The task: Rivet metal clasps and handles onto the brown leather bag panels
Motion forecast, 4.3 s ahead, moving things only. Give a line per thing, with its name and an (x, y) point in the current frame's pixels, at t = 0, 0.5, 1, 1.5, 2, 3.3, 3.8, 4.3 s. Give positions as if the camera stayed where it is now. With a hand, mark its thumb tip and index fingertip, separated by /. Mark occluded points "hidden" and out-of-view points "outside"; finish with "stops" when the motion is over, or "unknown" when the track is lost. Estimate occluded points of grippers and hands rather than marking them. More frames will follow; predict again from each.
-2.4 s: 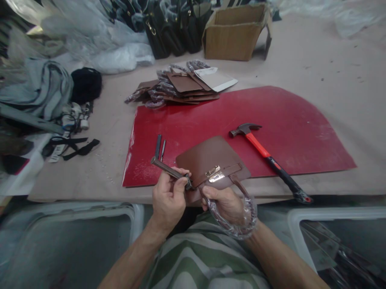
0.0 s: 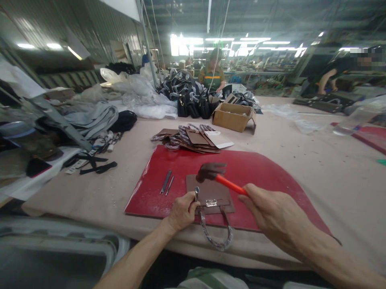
brown leather bag panel with handle: (211, 195) (209, 190) (209, 188) (210, 188) (215, 185) (209, 198) (208, 196) (207, 193)
claw hammer with orange and black handle: (244, 192) (252, 200) (260, 211) stops
two-pronged metal punch: (197, 194) (196, 194) (194, 196) (184, 188) (209, 182) (203, 186) stops
left hand: (195, 201)/(199, 199) (196, 201)/(198, 199) (195, 202)/(198, 197) (192, 193)/(193, 191) (217, 188)/(219, 187) (210, 191)/(213, 194) (209, 195)/(211, 195) (210, 195)/(211, 195)
right hand: (241, 196)/(250, 206) (249, 202)/(256, 213) (232, 208)/(234, 207) (225, 210)/(232, 205) (226, 200)/(220, 201) (221, 216)/(214, 218) (219, 214)/(213, 216) (219, 212)/(213, 216)

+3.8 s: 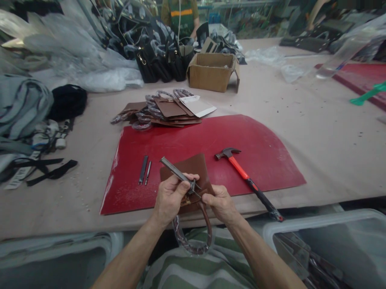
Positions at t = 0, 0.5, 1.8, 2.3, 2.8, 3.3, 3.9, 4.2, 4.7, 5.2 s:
brown leather bag panel with handle: (190, 178) (188, 176) (188, 180) (186, 179) (183, 177) (183, 171) stops
claw hammer with orange and black handle: (245, 177) (245, 177) (245, 177) (245, 177) (245, 177) (245, 177) (246, 177) (247, 182) (253, 186) (256, 177)
two-pronged metal punch: (178, 173) (178, 173) (181, 171) (183, 172) (192, 168) (199, 170) (202, 173) stops
left hand: (189, 181)/(192, 179) (190, 180)/(193, 178) (191, 179)/(193, 177) (193, 181)/(197, 178) (196, 176)/(200, 173) (201, 177)/(204, 175) (202, 180)/(206, 177) stops
right hand: (203, 197)/(198, 197) (203, 195)/(198, 197) (202, 200)/(200, 204) (202, 199)/(201, 204) (201, 191)/(201, 196) (205, 192)/(204, 193) (247, 181)/(248, 177) (240, 181)/(241, 183) (256, 182)/(265, 194) (251, 181)/(258, 191)

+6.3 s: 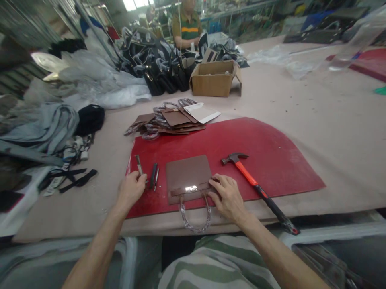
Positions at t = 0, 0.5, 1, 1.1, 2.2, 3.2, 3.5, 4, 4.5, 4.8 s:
two-pronged metal punch: (140, 168) (135, 181) stops
flat dark metal chisel punch: (153, 176) (153, 176) (153, 176) (153, 176) (154, 172) (161, 177) (166, 177) (166, 177) (180, 177) (169, 177)
left hand: (146, 174)/(144, 182) (171, 190)/(172, 189) (174, 199)/(179, 199) (171, 199)/(178, 202) (151, 176)/(152, 176) (167, 179)/(163, 174) (173, 178)/(168, 173) (172, 180)/(168, 173) (185, 179)/(184, 175) (174, 176)/(170, 174)
right hand: (211, 192)/(208, 183) (208, 188)/(204, 186) (207, 190)/(204, 193) (210, 189)/(207, 195) (215, 185)/(207, 180) (216, 186)/(207, 181) (216, 185)/(207, 181) (216, 186)/(207, 181) (216, 187)/(207, 182) (219, 192)/(212, 184)

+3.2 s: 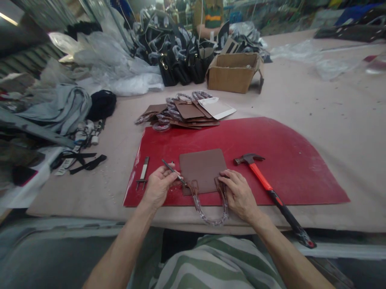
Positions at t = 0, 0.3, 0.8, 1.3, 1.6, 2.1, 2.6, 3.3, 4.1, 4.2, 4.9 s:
brown leather bag panel with handle: (203, 171) (203, 170) (203, 170) (204, 170) (205, 172) (206, 172) (210, 181) (208, 179) (208, 177) (208, 178) (209, 183)
flat dark metal chisel punch: (173, 170) (176, 170) (177, 171) (191, 173) (179, 171) (188, 171) (191, 179) (192, 181) (190, 179) (190, 179) (191, 183)
left hand: (178, 173)/(173, 167) (184, 173)/(179, 166) (183, 175)/(179, 167) (196, 176)/(195, 171) (185, 171)/(181, 168) (193, 173)/(190, 168) (196, 181)/(193, 175) (196, 183)/(194, 178) (195, 180)/(193, 177) (195, 179)/(192, 176) (196, 185)/(193, 180)
right hand: (228, 186)/(218, 180) (228, 186)/(218, 180) (228, 186)/(218, 180) (228, 187)/(219, 181) (231, 193)/(224, 184) (224, 208)/(230, 201) (229, 212)/(228, 215) (225, 211)/(228, 207) (224, 205)/(229, 207) unknown

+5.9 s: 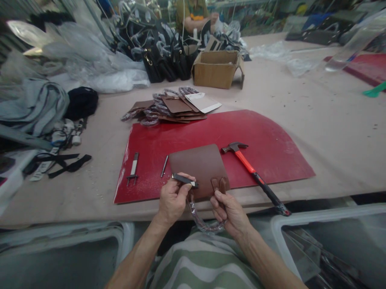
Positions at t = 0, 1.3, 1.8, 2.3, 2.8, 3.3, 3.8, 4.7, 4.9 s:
claw hammer with orange and black handle: (252, 171) (252, 171) (252, 171) (252, 171) (249, 167) (253, 174) (238, 176) (259, 177) (259, 177)
flat dark metal chisel punch: (185, 180) (183, 170) (185, 172) (191, 173) (194, 172) (195, 172) (196, 173) (195, 174) (195, 176)
left hand: (189, 183)/(190, 178) (188, 172)/(189, 169) (189, 174)/(192, 171) (192, 175)/(196, 172) (195, 176)/(198, 173) stops
right hand: (215, 191)/(217, 197) (214, 183)/(217, 189) (212, 181)/(215, 188) (209, 180)/(212, 192) (242, 175)/(244, 175) (243, 169)/(247, 172) (238, 177)/(244, 185) (231, 175)/(235, 173) (216, 178)/(222, 176)

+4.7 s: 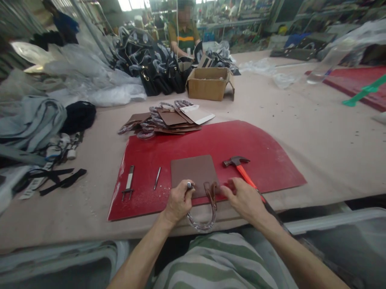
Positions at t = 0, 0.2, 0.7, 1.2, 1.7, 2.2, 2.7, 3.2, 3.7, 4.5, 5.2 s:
claw hammer with orange and black handle: (252, 186) (252, 186) (252, 186) (252, 186) (252, 186) (252, 186) (252, 186) (249, 186) (256, 172) (244, 173) (248, 180)
flat dark metal chisel punch: (190, 186) (190, 188) (181, 187) (177, 188) (183, 186) (187, 186) (190, 182) (194, 180) (196, 180) (197, 181) (180, 171)
left hand: (191, 189)/(194, 185) (190, 189)/(194, 186) (185, 188)/(187, 185) (182, 188)/(183, 185) (188, 187)/(189, 183) (191, 187)/(193, 183) (192, 185)/(195, 182) (194, 185)/(197, 182) (195, 185)/(199, 181) (195, 186)/(199, 182) (184, 174)/(184, 172)
right hand: (225, 185)/(230, 183) (211, 189)/(217, 187) (211, 191)/(213, 180) (210, 191)/(213, 181) (210, 191)/(213, 182) (211, 191)/(213, 182) (213, 191)/(214, 185) (246, 184)/(248, 182) (245, 173)/(247, 184) (240, 173)/(246, 182) (209, 191)/(216, 184)

